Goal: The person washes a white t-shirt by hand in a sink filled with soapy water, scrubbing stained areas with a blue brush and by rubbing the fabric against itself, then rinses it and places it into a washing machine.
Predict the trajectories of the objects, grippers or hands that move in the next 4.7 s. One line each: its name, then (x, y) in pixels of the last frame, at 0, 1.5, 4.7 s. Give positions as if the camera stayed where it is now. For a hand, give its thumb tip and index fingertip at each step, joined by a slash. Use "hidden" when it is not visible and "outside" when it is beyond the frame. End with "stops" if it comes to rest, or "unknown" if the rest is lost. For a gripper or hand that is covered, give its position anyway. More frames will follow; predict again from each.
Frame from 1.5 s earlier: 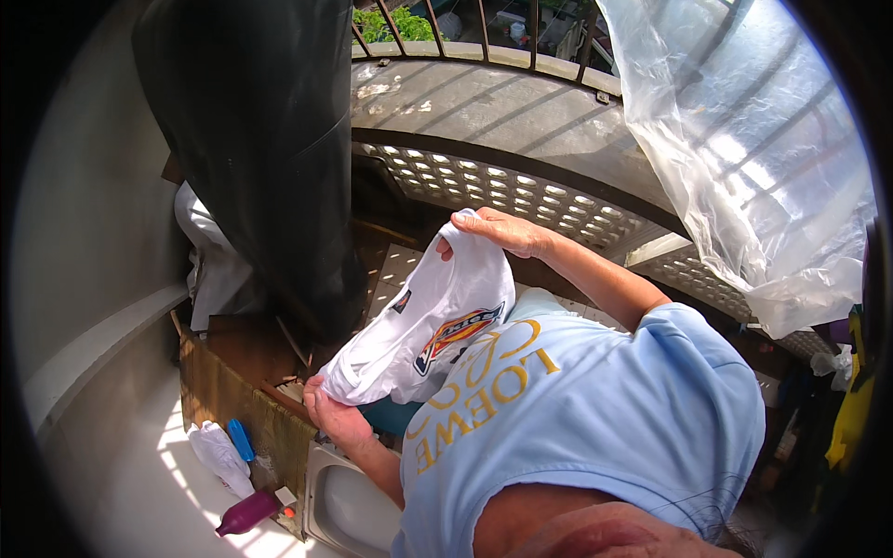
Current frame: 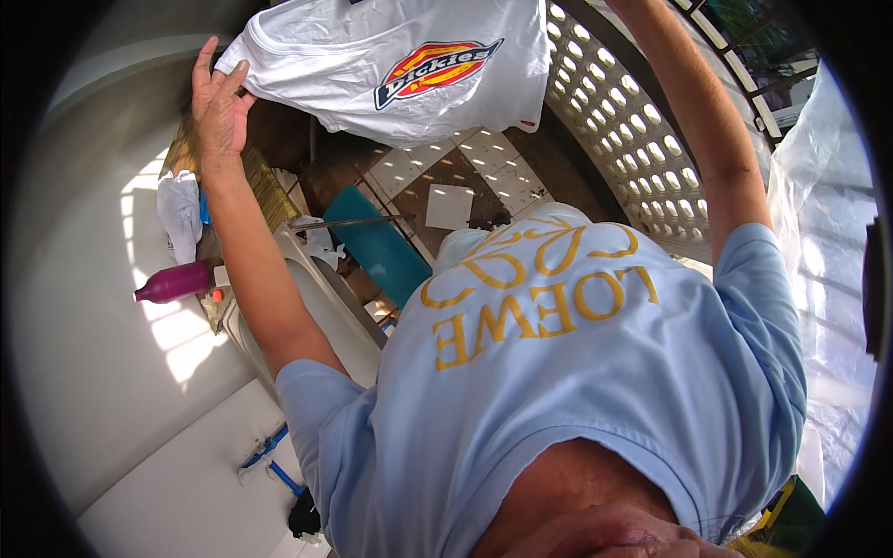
white t-shirt with Dickies logo: (405, 70) (397, 75) (308, 122)
left hand: (246, 63)/(219, 40) (241, 70)/(234, 58) (153, 125)/(162, 133)

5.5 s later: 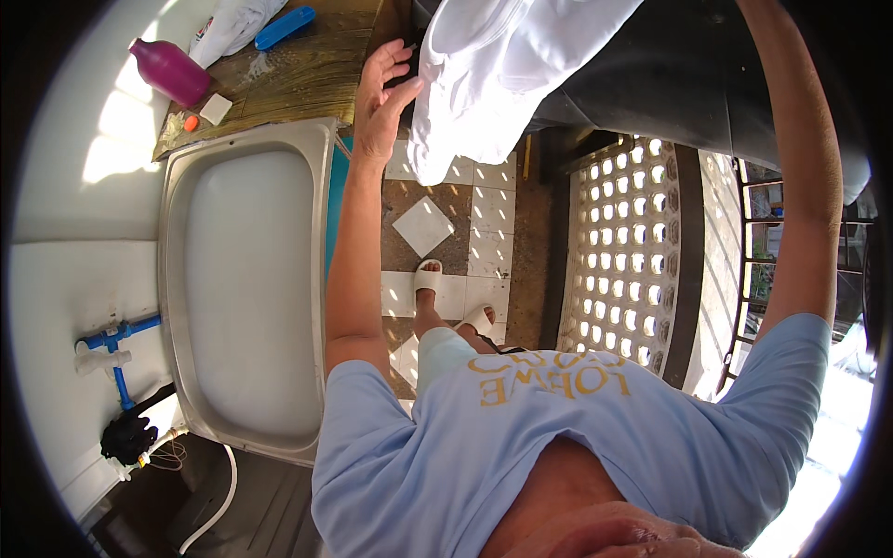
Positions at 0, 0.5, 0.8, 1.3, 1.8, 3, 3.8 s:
white t-shirt with Dickies logo: (514, 77) (525, 79) (502, 160) (470, 180) (437, 134) (483, 105) (398, 132)
left hand: (423, 87)/(404, 50) (450, 149)/(457, 147) (439, 143)/(465, 141) (430, 143)/(449, 137) (419, 96)/(416, 90) (445, 39)/(432, 49) (303, 141)/(314, 114)

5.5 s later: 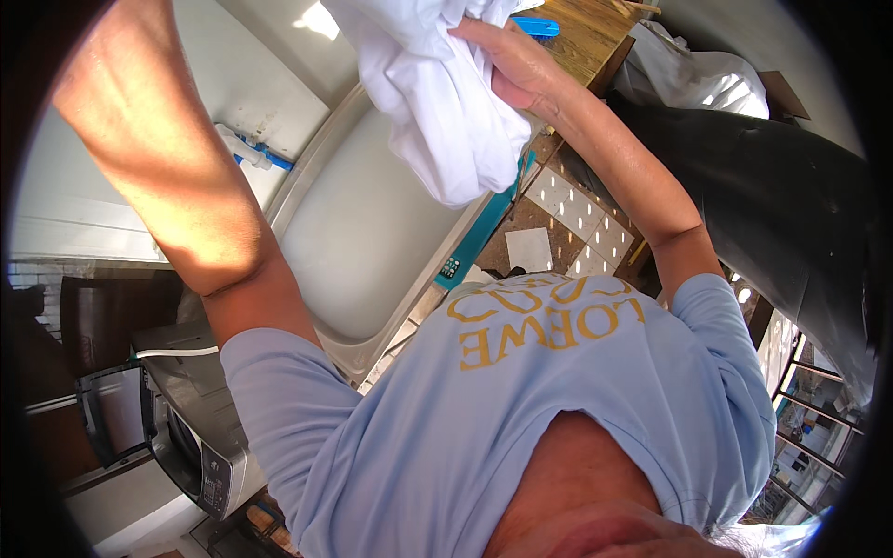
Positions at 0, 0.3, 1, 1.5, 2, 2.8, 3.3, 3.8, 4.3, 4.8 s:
white t-shirt with Dickies logo: (440, 98) (326, 91) (374, 203) (366, 197) (358, 213) (368, 222) (374, 204) (371, 204) (379, 193) (382, 188)
white bar of soap: (447, 47) (447, 47) (430, 86) (420, 112) (394, 129) (349, 162) (378, 140) (360, 141) (407, 98) (462, 56)
right hand: (447, 26)/(427, 28) (369, 106)/(362, 85) (445, 54)/(440, 42) (411, 105)/(401, 100) (353, 189)/(347, 177) (335, 173)/(340, 168) (359, 116)/(355, 129) (345, 149)/(351, 143) (380, 81)/(382, 91) (364, 109)/(349, 138)

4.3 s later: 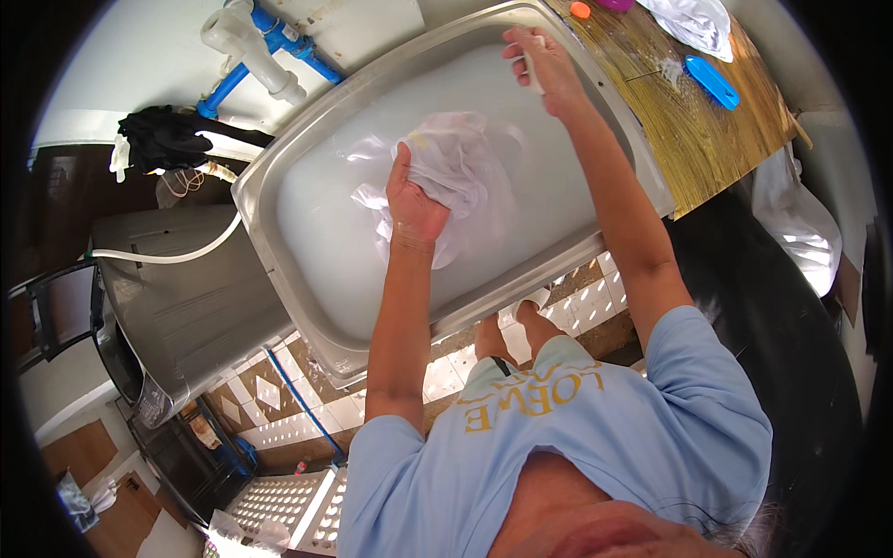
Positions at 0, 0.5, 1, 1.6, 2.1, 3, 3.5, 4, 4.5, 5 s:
white t-shirt with Dickies logo: (444, 174) (452, 173) (439, 183) (427, 181) (422, 174) (417, 173) (416, 184) (408, 181) (416, 168) (405, 174)
white bar of soap: (534, 67) (625, 60) stops
left hand: (401, 144)/(439, 126) (423, 148)/(448, 136) (414, 148)/(428, 146) (398, 131)/(403, 133) (382, 124)/(393, 152) (466, 111)/(449, 134) (415, 109)/(407, 133) (455, 113)/(437, 141) (367, 125)/(379, 161) (451, 104)/(437, 130)
right hand: (516, 29)/(507, 40) (481, 56)/(436, 79) (452, 139)/(426, 131) (420, 120)/(408, 122) (431, 99)/(406, 129) (439, 111)/(416, 126) (431, 124)/(421, 145) (441, 115)/(420, 136) (424, 109)/(409, 127) (441, 105)/(425, 124)

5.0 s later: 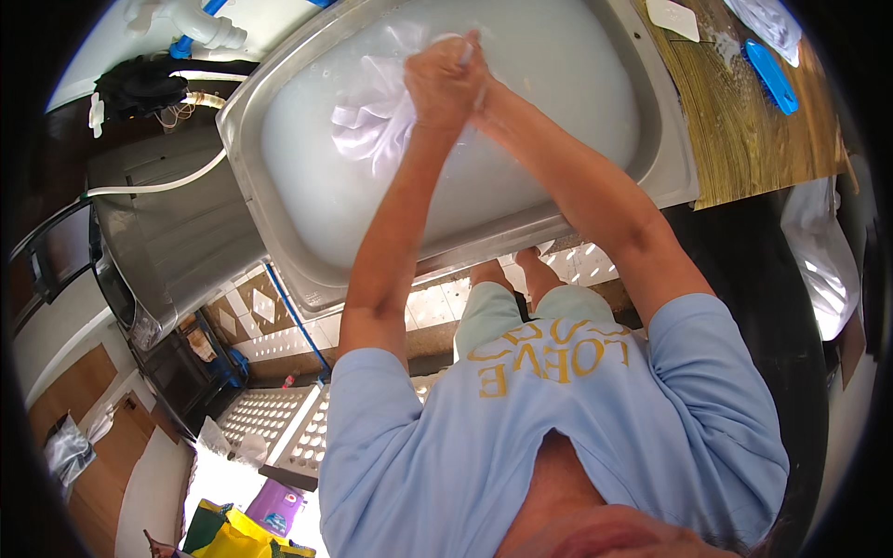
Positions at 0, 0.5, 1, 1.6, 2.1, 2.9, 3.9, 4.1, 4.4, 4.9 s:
white t-shirt with Dickies logo: (388, 109) (408, 109) (389, 95) (396, 124) (389, 104) (404, 86) (419, 88) (413, 81) (394, 88) (407, 96)
left hand: (445, 35)/(427, 63) (412, 35)/(405, 66) (538, 92)/(563, 75) outside outside (359, 63)/(374, 54) (426, 33)/(421, 29) (480, 37)/(466, 47) (423, 15)/(418, 40) (482, 32)/(477, 55)
right hand: (435, 36)/(415, 56) (437, 32)/(420, 53) (431, 51)/(412, 64) (401, 57)/(393, 74) (407, 47)/(396, 59) (430, 2)/(400, 29) (447, 19)/(422, 35) (449, 21)/(434, 40) (437, 28)/(408, 34) (464, 24)/(443, 36)

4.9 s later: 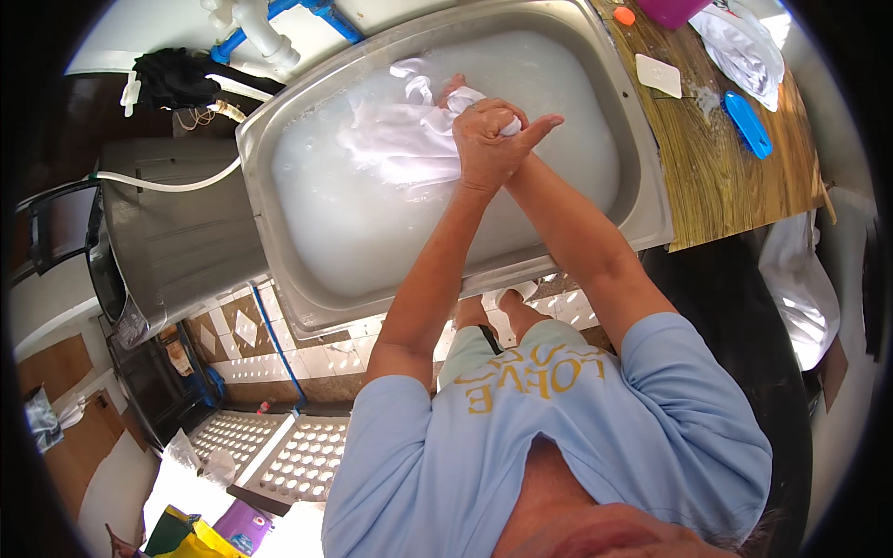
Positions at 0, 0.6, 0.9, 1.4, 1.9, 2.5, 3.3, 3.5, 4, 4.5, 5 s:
white t-shirt with Dickies logo: (419, 137) (417, 129) (411, 127) (405, 129) (408, 122) (402, 136) (405, 125) (405, 124) (425, 118) (422, 117) (385, 128)
left hand: (493, 86)/(486, 106) (368, 90)/(371, 111) (370, 111)/(380, 106) (354, 98)/(367, 94) (355, 97)/(367, 89) (364, 98)/(375, 96) (361, 108)/(368, 89) (362, 107)/(369, 90) (426, 114)/(409, 120) (414, 87)/(414, 92) (439, 59)/(421, 79)
right hand: (476, 75)/(457, 84) (438, 66)/(425, 78) (437, 65)/(441, 46) (426, 78)/(426, 51) (435, 64)/(422, 54) (416, 102)/(416, 94) (433, 70)/(410, 76) (435, 70)/(414, 75) (450, 92)/(455, 86) (450, 68)/(434, 72) (438, 72)/(413, 78)

